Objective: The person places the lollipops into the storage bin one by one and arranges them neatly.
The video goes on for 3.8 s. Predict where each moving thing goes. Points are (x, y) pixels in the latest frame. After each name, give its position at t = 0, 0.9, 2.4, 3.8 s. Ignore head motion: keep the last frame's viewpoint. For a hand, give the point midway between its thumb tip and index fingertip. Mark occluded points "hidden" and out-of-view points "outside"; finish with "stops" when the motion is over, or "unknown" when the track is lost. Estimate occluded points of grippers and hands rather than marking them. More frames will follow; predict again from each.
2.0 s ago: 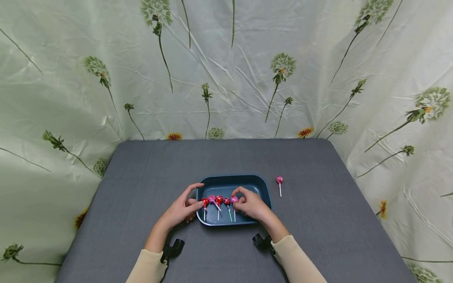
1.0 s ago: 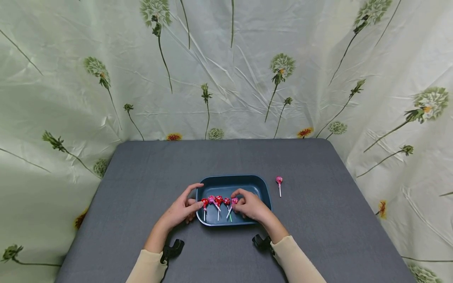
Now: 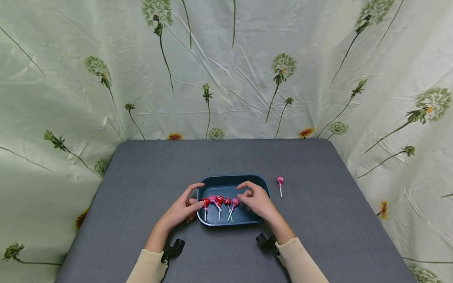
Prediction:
right hand: (235, 194) (259, 180) (274, 178) (277, 181)

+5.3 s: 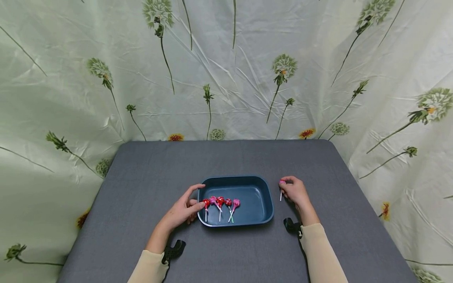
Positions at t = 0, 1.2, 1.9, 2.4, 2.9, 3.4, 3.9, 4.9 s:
pink lollipop with white stick: (282, 186) (278, 180) (261, 187) (256, 189) (251, 192) (246, 196) (244, 200) (243, 203)
right hand: (280, 183) (275, 177) (258, 183) (251, 187) (246, 189) (242, 194) (240, 199) (238, 202)

